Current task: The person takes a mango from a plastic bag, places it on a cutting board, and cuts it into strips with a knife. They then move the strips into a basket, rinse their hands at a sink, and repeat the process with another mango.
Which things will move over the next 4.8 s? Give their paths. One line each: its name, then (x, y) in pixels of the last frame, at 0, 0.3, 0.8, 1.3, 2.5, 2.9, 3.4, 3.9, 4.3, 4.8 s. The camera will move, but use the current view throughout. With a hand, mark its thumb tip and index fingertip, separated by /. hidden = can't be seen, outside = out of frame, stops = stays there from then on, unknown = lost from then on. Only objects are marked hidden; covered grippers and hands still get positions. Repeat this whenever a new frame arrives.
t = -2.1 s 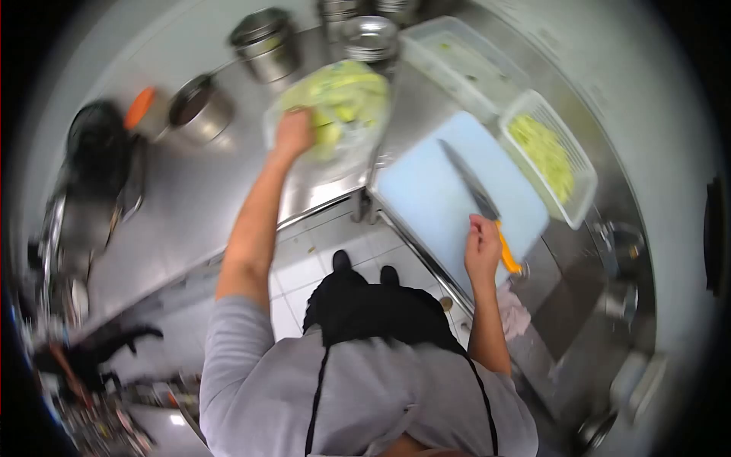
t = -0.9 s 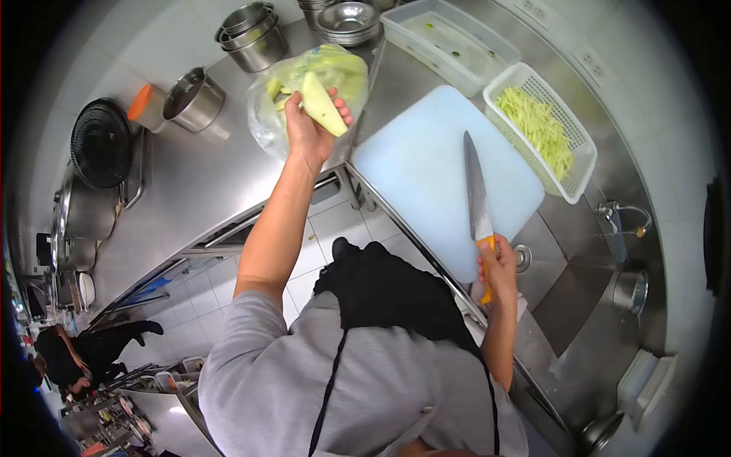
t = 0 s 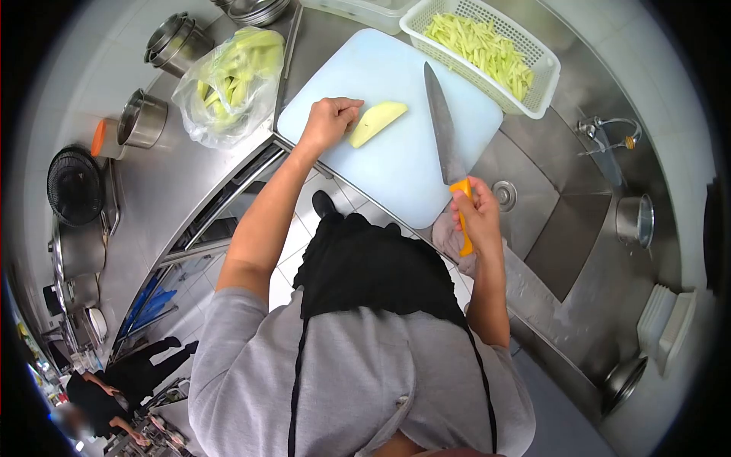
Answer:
knife with orange handle: (451, 157) (448, 150) (449, 141) (448, 167) (418, 175) (416, 169) (420, 180) (418, 180) (413, 179) (398, 148)
large peeled mango piece: (378, 121) (378, 121) (378, 121) (386, 135) (382, 136) (381, 135) stops
left hand: (359, 112)/(358, 103) (272, 146)/(271, 135) (339, 129)/(334, 114) (372, 141)/(379, 128) (379, 139)/(374, 128) (380, 141)/(375, 134) stops
right hand: (455, 189)/(459, 179) (455, 184)/(459, 173) (456, 177)/(461, 166) (449, 200)/(456, 198) (426, 204)/(436, 198) (434, 209)/(442, 207) (443, 229)/(447, 221) (439, 240)/(444, 222) (441, 240)/(442, 227) (418, 188)/(423, 185)

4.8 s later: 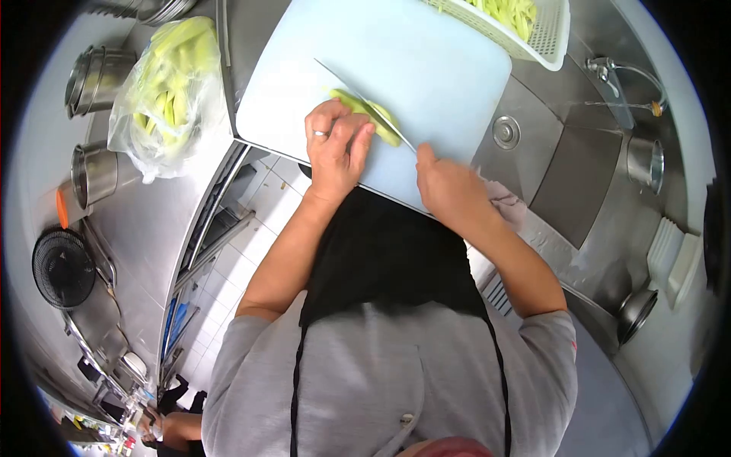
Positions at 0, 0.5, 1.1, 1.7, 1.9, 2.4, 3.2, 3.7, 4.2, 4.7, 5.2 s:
knife with orange handle: (394, 130) (414, 148) (422, 176) (397, 148) (386, 135) (374, 123) (379, 93) (398, 101) (428, 108) (477, 123) (436, 132)
large peeled mango piece: (365, 114) (366, 114) (365, 114) (366, 116) (365, 115) (362, 110) (357, 114) (355, 116) (296, 54) stops
small oval mango slice: hidden (410, 92) (410, 92) (410, 92) (410, 92) (410, 92) (410, 92) (410, 92) (410, 92) (406, 94) (391, 91)
left hand: (373, 126)/(364, 121) (365, 124)/(354, 117) (365, 124)/(355, 120) (368, 125)/(357, 121) (368, 124)/(356, 118) (356, 122)/(348, 113) (347, 127)/(357, 101) (339, 138)/(348, 110) (310, 65)/(313, 42) (387, 94)/(406, 87) (381, 83)/(384, 75)
right hand: (426, 171)/(430, 166) (444, 196)/(455, 196) (459, 221)/(464, 220) (441, 192)/(443, 194) (427, 176)/(429, 175) (403, 155)/(404, 154) (374, 135)/(394, 135) (387, 142)/(407, 163) (419, 145)/(439, 158) (473, 161)/(484, 170) (442, 172)/(450, 165)

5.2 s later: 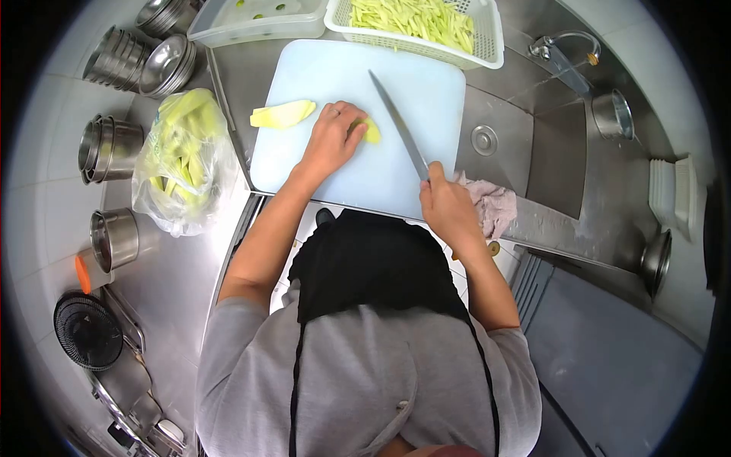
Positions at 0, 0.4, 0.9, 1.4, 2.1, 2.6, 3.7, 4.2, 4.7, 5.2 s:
knife with orange handle: (415, 154) (405, 170) (395, 161) (388, 162) (381, 162) (378, 162) (387, 166) (393, 166) (389, 172) (384, 169)
large peeled mango piece: (283, 114) (283, 114) (283, 114) (283, 114) (283, 114) (283, 114) (268, 106) (273, 118) stops
long mango slice: hidden hidden hidden hidden hidden hidden (286, 107) (348, 142) (356, 145) (356, 146)
left hand: (360, 126)/(361, 118) (362, 122)/(362, 120) (359, 127)/(359, 123) (356, 124)/(355, 122) (350, 128)/(350, 127) (345, 133)/(348, 131) (281, 113)/(263, 95) (339, 150)/(344, 140) (345, 145)/(349, 137) (347, 143)/(347, 140)
right hand: (428, 186)/(433, 179) (424, 202)/(426, 195) (413, 196)/(414, 188) (407, 195)/(410, 188) (399, 193)/(402, 187) (397, 196)/(401, 189) (398, 190)/(405, 186) (406, 191)/(411, 186) (409, 204)/(415, 204) (410, 203)/(410, 197)

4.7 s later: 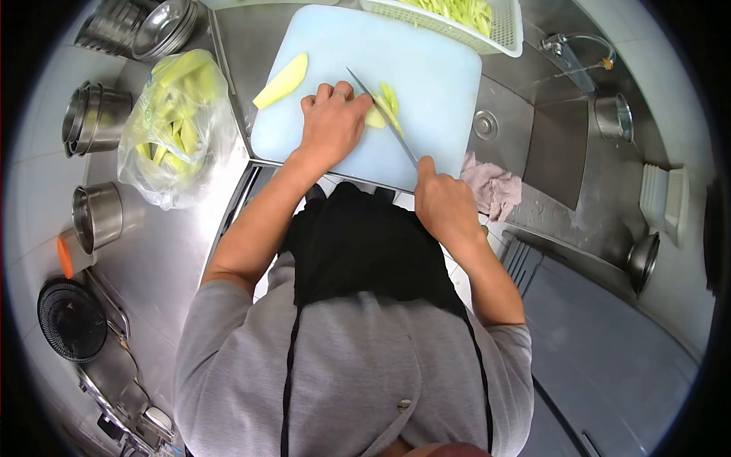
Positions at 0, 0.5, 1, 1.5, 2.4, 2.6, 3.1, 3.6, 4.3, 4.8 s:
knife with orange handle: (405, 146) (401, 142) (388, 133) (385, 138) (386, 145) (373, 157) (394, 140) (390, 152) (381, 146) (379, 147)
long mango slice: (370, 115) (370, 116) (364, 115) (356, 114) (314, 97) (256, 101) (355, 118) (361, 123) stops
left hand: (359, 115)/(364, 107) (361, 113)/(361, 109) (354, 108)/(355, 104) (345, 109)/(347, 105) (311, 107)/(304, 96) (272, 101)/(260, 91) (345, 122)/(345, 115) (346, 118)/(347, 113) (341, 118)/(341, 114) (333, 117)/(334, 112)
right hand: (425, 180)/(431, 180) (426, 179)/(426, 173) (411, 166)/(411, 161) (412, 171)/(412, 168) (403, 175)/(411, 172) (393, 183)/(400, 178) (414, 174)/(421, 171) (413, 186)/(416, 181) (411, 180)/(413, 177) (404, 172)/(407, 171)

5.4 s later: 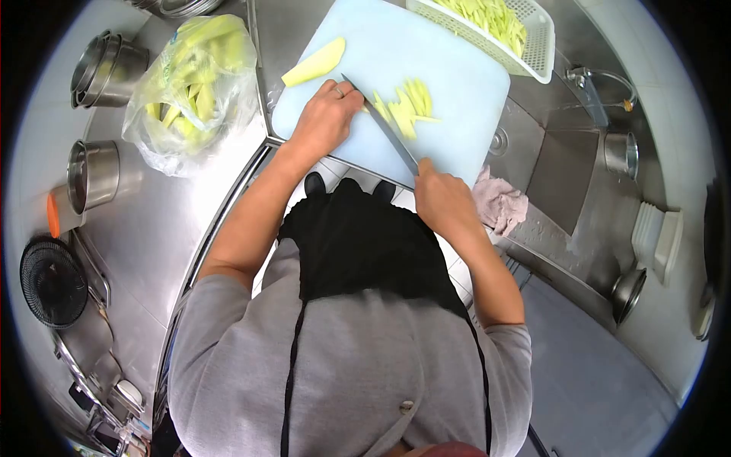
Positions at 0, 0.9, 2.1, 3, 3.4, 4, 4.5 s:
knife with orange handle: (403, 152) (423, 146) (412, 143) (404, 136) (401, 137) (395, 133) (390, 135)
large peeled mango piece: (315, 63) (318, 63) (356, 104) (352, 106) (353, 106) (351, 105) (345, 107)
left hand: (350, 107)/(356, 101) (312, 78)/(310, 56) (357, 106)/(359, 103) (351, 106)/(353, 105) (346, 109)/(347, 106) (338, 108)/(341, 108) (331, 110)/(334, 107)
right hand: (423, 181)/(428, 180) (437, 175)/(445, 175) (442, 182)/(440, 174) (437, 175)/(436, 169) (426, 168)/(433, 168) (428, 167)/(428, 164) (423, 167)/(423, 166)

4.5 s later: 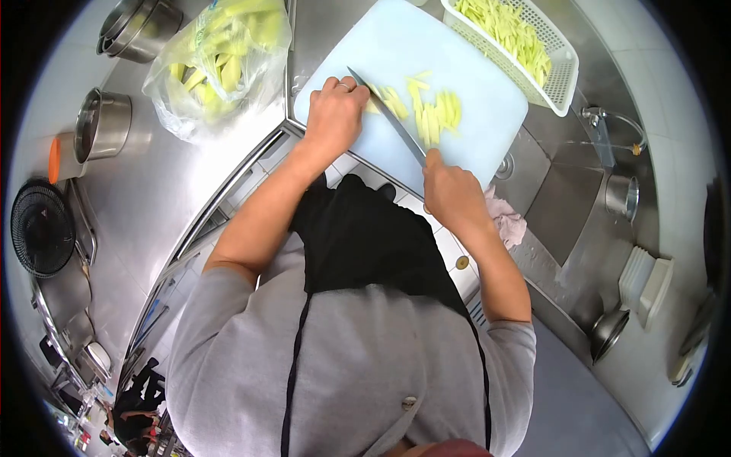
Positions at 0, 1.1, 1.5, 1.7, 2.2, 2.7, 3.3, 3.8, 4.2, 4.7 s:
knife with orange handle: (409, 139) (409, 144) (408, 137) (402, 137) (404, 137) (401, 140) (396, 139) (402, 139) (432, 135) (465, 156)
large peeled mango piece: (370, 104) (368, 102) (365, 102) (362, 102) (359, 100) (354, 100) (353, 99) hidden hidden hidden
left hand: (356, 104)/(360, 102) (357, 102)/(360, 97) (352, 102)/(356, 98) (350, 103)/(353, 98) (344, 103)/(349, 98) (340, 104)/(344, 99) (342, 102)/(345, 97) (335, 106)/(341, 98) (399, 140)/(414, 112) (415, 132)/(419, 106)
right hand: (435, 175)/(436, 174) (434, 179)/(436, 177) (433, 171)/(434, 168) (429, 170)/(430, 167) (433, 174)/(435, 173) (431, 171)/(432, 169) (425, 171)/(429, 171) (424, 170)/(433, 171) (462, 166)/(462, 163) (493, 190)/(494, 185)

